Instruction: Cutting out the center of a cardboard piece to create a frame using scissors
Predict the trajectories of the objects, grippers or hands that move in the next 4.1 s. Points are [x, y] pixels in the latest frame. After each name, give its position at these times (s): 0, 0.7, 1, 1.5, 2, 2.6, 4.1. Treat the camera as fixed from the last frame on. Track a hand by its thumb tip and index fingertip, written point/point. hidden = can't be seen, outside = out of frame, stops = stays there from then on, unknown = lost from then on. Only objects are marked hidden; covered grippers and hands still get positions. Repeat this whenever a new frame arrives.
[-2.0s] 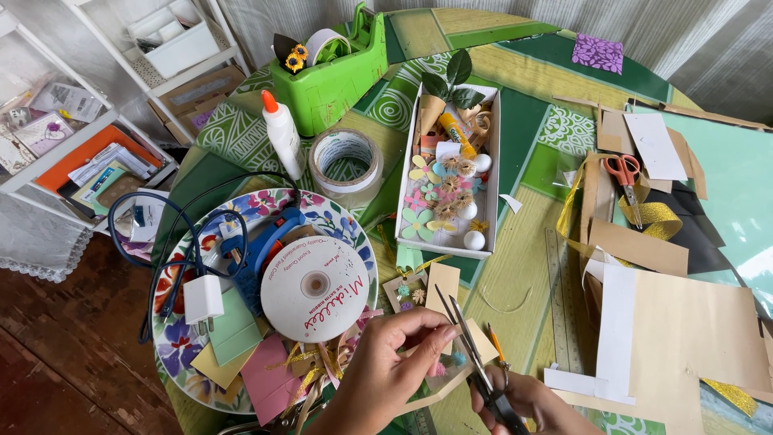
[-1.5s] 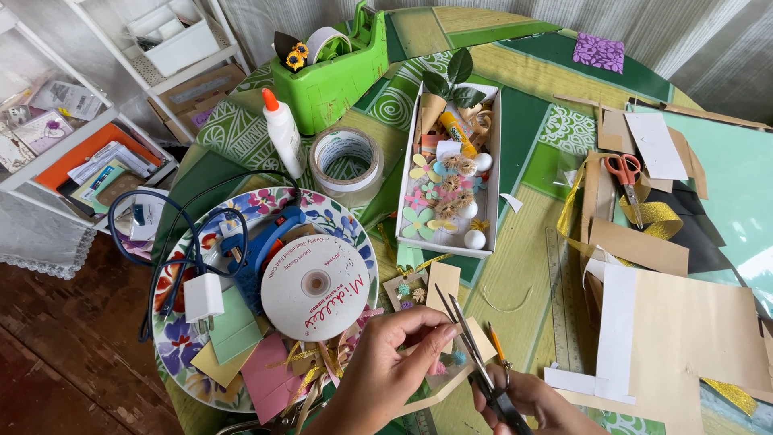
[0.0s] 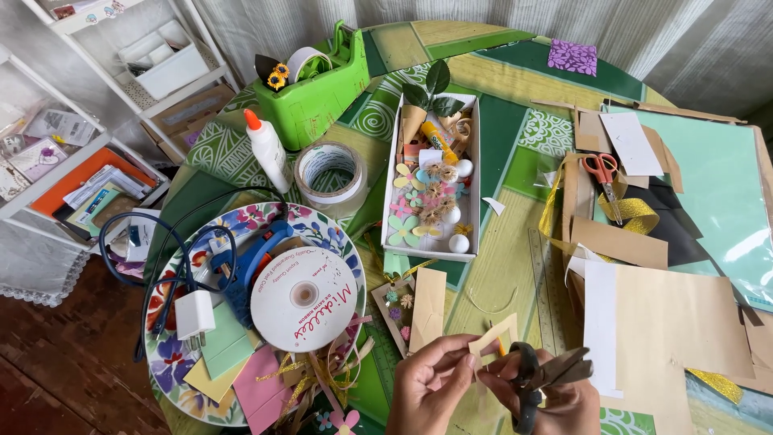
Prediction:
black-handled scissors: [543, 375] [546, 295] [530, 294] stops
beige cardboard frame: [493, 342] [455, 352] [457, 356] [446, 347] [433, 372] [523, 364] [465, 314]
left hand: [473, 360]/[485, 340] [417, 310]/[430, 304] [418, 309]/[430, 308] [410, 303]/[420, 298] [426, 310]/[457, 318] [492, 403]/[497, 395] [433, 329]/[442, 324]
right hand: [483, 383]/[505, 384] [541, 325]/[553, 332] [545, 324]/[554, 301] [468, 375]/[437, 381] [457, 399]/[433, 414] [555, 313]/[551, 317] [544, 323]/[549, 305]

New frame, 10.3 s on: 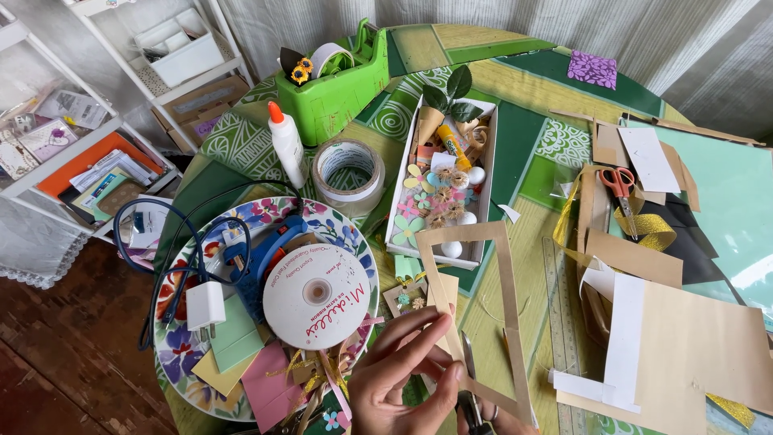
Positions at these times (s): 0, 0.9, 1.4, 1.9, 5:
beige cardboard frame: [478, 320] [477, 315] [476, 318] [485, 324] [500, 363]
right hand: [459, 397]/[452, 404] [469, 419]/outside [461, 410]/[466, 434] [471, 418]/outside [465, 410]/[449, 415]

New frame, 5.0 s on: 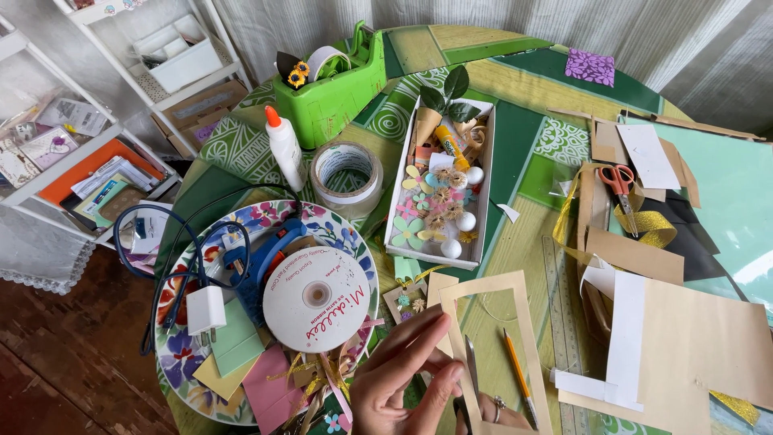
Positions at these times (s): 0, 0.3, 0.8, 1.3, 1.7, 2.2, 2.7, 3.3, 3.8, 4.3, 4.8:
beige cardboard frame: [496, 360] [494, 359] [497, 359] [505, 364] [507, 364] [505, 362] [491, 364] [496, 377] stops
left hand: [453, 364]/[444, 321] [454, 368]/[439, 319] [459, 367]/[441, 313] [467, 373]/[453, 322] [468, 373]/[454, 323] [466, 372]/[452, 322] [446, 351]/[452, 356] [454, 362]/[455, 368] [458, 364]/[460, 368] stops
right hand: [466, 408]/[450, 413] [460, 406]/[449, 421] [462, 417]/[448, 412] [463, 416]/[457, 421] [470, 412]/[457, 420] [466, 416]/[458, 425] [460, 414]/outside outside/[454, 429] [458, 432]/[461, 433] stops

